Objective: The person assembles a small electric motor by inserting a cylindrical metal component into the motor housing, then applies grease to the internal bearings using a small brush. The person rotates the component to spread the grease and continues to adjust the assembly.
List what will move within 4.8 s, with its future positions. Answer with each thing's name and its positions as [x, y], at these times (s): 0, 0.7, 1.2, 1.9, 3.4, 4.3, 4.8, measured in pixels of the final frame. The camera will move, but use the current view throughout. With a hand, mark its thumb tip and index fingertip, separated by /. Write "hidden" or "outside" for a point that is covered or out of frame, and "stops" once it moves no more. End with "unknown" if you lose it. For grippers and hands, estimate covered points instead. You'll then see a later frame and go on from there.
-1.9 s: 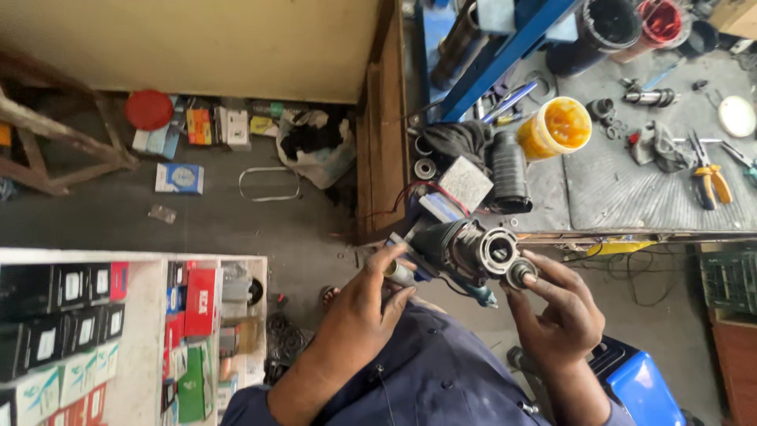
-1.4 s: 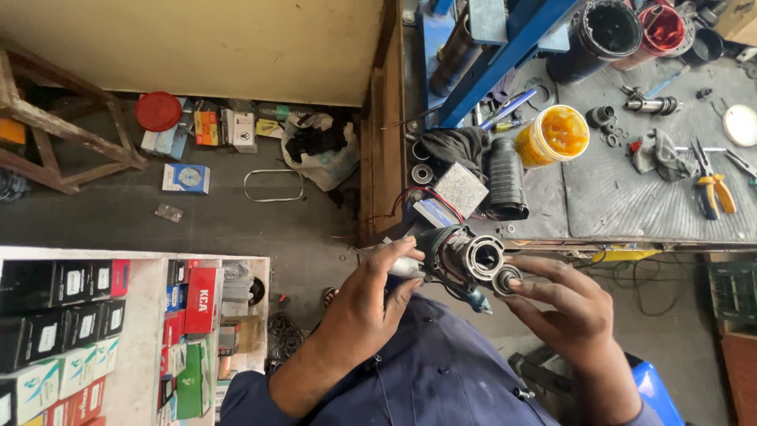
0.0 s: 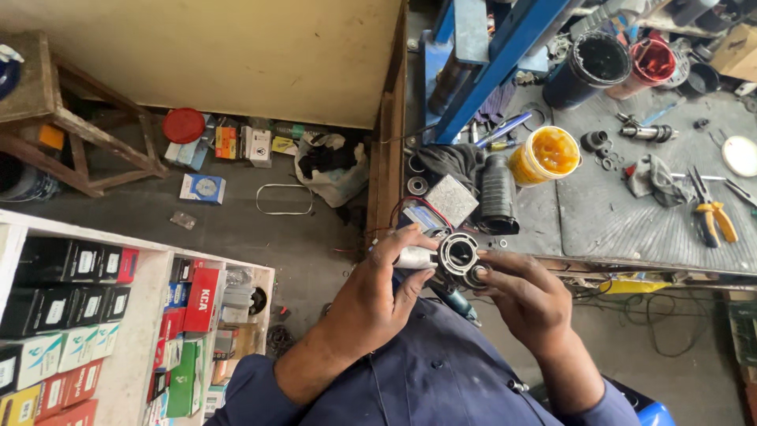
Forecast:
gear shaft with round bearing: [477, 275] [480, 269] [484, 268] [488, 269] [487, 288] stops
silver metal cylinder: [415, 257] [419, 255] [421, 253] [421, 258] [536, 342] [555, 253] [561, 227]
grey cloth rag: [658, 181] [658, 181] [658, 181] [658, 181] [658, 181] [671, 181] [643, 251]
left hand: [432, 276]/[414, 229] [433, 270]/[417, 223] [434, 269]/[417, 225] [434, 274]/[418, 230] [538, 360]/[572, 345] [573, 242]/[577, 195] [690, 280]/[685, 231]
right hand: [484, 284]/[483, 270] [484, 273]/[494, 266] [481, 282]/[499, 266] [484, 289]/[504, 272] [528, 276]/[555, 245] [694, 178]/[724, 158] [722, 276]/[657, 235]

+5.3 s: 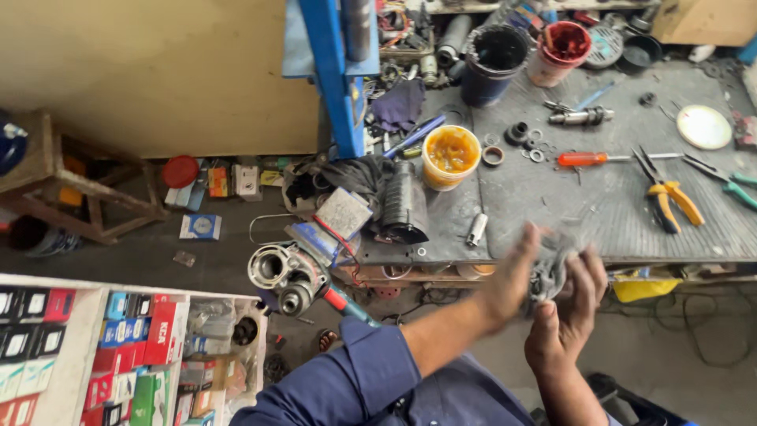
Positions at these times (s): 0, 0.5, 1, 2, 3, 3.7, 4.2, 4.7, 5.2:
gear shaft with round bearing: [293, 299] [293, 299] [293, 299] [293, 299] [293, 299] [310, 293] [347, 278] stops
grey cloth rag: [551, 267] [519, 293] [540, 222] [448, 210] stops
small yellow and blue screwdriver: [410, 153] [410, 153] [410, 153] hidden [402, 107] [231, 282] [294, 331] hidden hidden
left hand: [526, 236]/[558, 237] [505, 332]/[518, 318] [412, 364]/[425, 342] [252, 399]/[250, 384] [160, 265]/[103, 236] [207, 291]/[190, 253] [264, 353]/[242, 337] [267, 358]/[262, 351] [268, 363]/[257, 358]
right hand: [548, 307]/[565, 265] [517, 304]/[520, 289] [535, 217]/[553, 206] [386, 151]/[389, 149] [365, 104]/[370, 75] [305, 321]/[289, 286] [341, 294]/[334, 263] [342, 294]/[336, 263] [350, 296]/[342, 264]

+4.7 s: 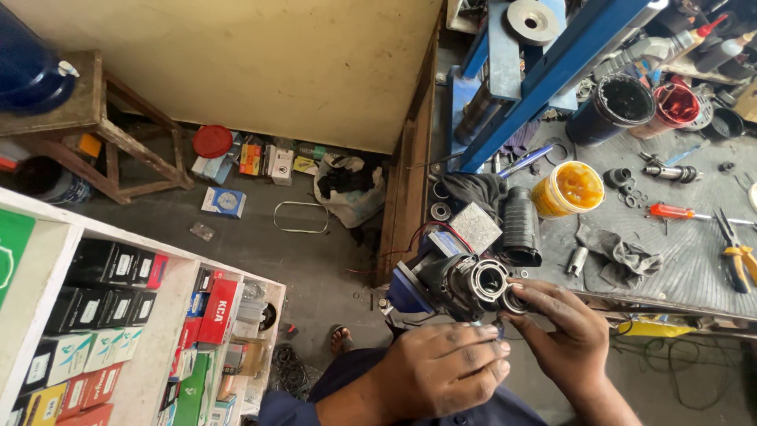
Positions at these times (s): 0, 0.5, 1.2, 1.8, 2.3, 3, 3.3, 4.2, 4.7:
small yellow and blue screwdriver: hidden hidden hidden [472, 328] [470, 327] [464, 326] [458, 325] [461, 337] [458, 335]
left hand: [497, 373]/[499, 367] [489, 377]/[488, 372] [492, 373]/[482, 377] [479, 334]/[465, 319] [477, 327]/[482, 314] [481, 336]/[478, 322] [471, 330]/[471, 313] [483, 335]/[479, 321] [472, 338]/[472, 318]

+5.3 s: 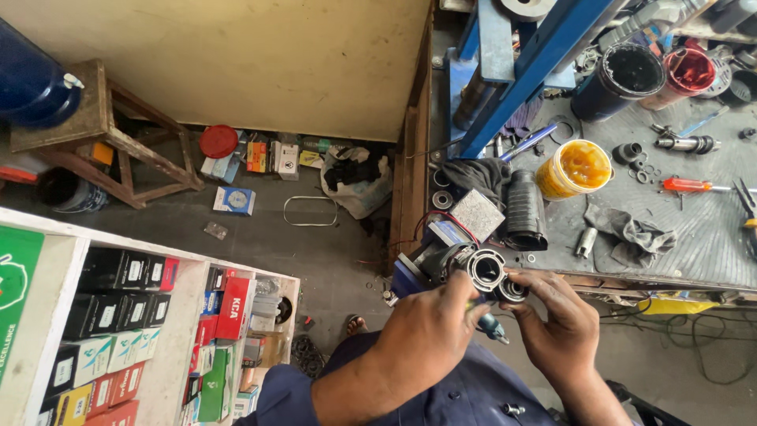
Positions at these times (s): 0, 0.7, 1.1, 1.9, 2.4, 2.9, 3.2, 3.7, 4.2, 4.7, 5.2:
small yellow and blue screwdriver: [471, 305] [441, 326] [461, 321] [478, 344] [439, 315] [473, 315] [466, 309] [421, 302] [468, 304] hidden hidden
left hand: [486, 312]/[469, 296] [467, 318]/[445, 317] [483, 321]/[464, 313] [496, 330]/[481, 334] [462, 318]/[449, 301] [483, 319]/[477, 293] [474, 323]/[468, 296] [433, 310]/[426, 288] [476, 320]/[471, 295] [491, 327]/[487, 308] [491, 328]/[486, 313]
right hand: [509, 298]/[515, 274] [507, 300]/[513, 274] [506, 300]/[515, 274] [508, 300]/[513, 275] [513, 301]/[520, 274] [497, 311]/[528, 278] [502, 302]/[521, 285] [507, 307]/[527, 294] [508, 303]/[527, 292] [506, 302]/[525, 293] [505, 301]/[522, 288]

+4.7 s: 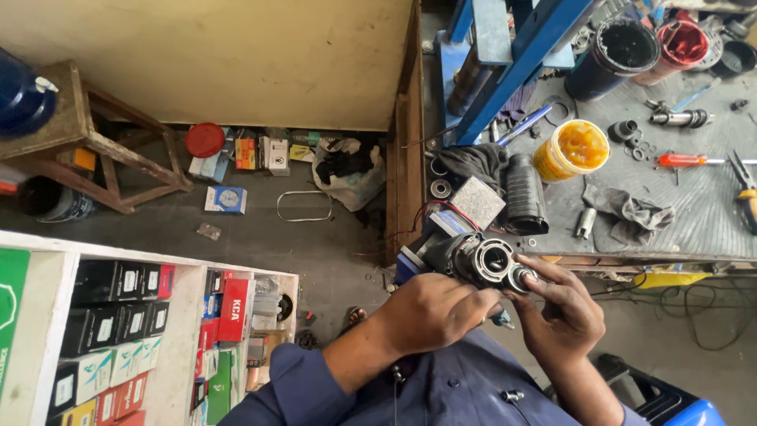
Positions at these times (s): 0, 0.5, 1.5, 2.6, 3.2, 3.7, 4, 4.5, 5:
small yellow and blue screwdriver: hidden hidden [459, 299] [487, 304] [422, 283] [469, 323] [503, 334] [676, 236] [658, 136]
left hand: [497, 316]/[492, 297] [497, 317]/[492, 302] [482, 300]/[471, 283] [501, 308]/[489, 292] [428, 280]/[437, 283] [468, 325]/[479, 321] [484, 346]/[493, 331] [456, 315]/[461, 298] [431, 288]/[435, 276]
right hand: [509, 289]/[528, 279] [509, 287]/[526, 273] [514, 292]/[526, 274] [510, 293]/[515, 274] [506, 309]/[524, 279] [497, 333]/[510, 325] [503, 327]/[519, 323] [664, 248]/[662, 238] [507, 292]/[526, 277]

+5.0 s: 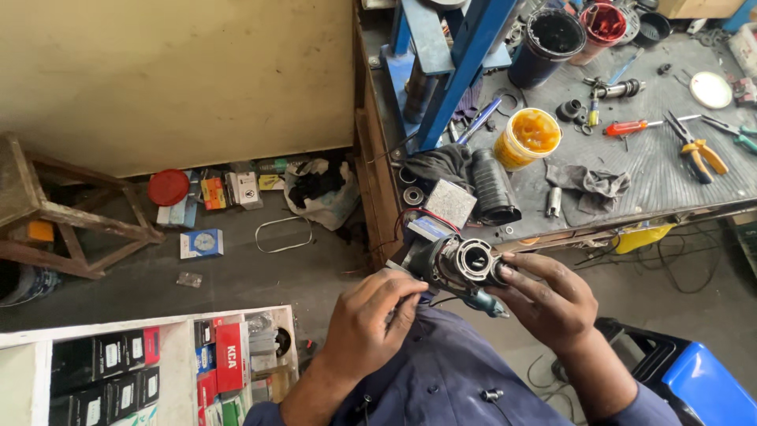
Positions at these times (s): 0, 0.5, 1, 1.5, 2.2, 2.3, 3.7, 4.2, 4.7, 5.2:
gear shaft with round bearing: [502, 272] [502, 274] [495, 274] [491, 270] [495, 262] [496, 262] [495, 272] [486, 275] [482, 273] [491, 267]
left hand: [417, 298]/[419, 286] [423, 297]/[424, 287] [438, 296]/[442, 285] [439, 293]/[449, 281] [440, 294]/[450, 282] [439, 296]/[449, 284] [466, 307]/[477, 284] [471, 306]/[483, 285] [477, 294]/[476, 286] [480, 296]/[470, 283]
right hand: [491, 286]/[505, 268] [504, 281]/[503, 273] [495, 271]/[498, 270] [494, 264]/[501, 264] [491, 251]/[507, 255] [491, 251]/[508, 255] [499, 266]/[509, 271] [484, 275]/[490, 273] [476, 273]/[486, 272] [485, 258]/[502, 262]

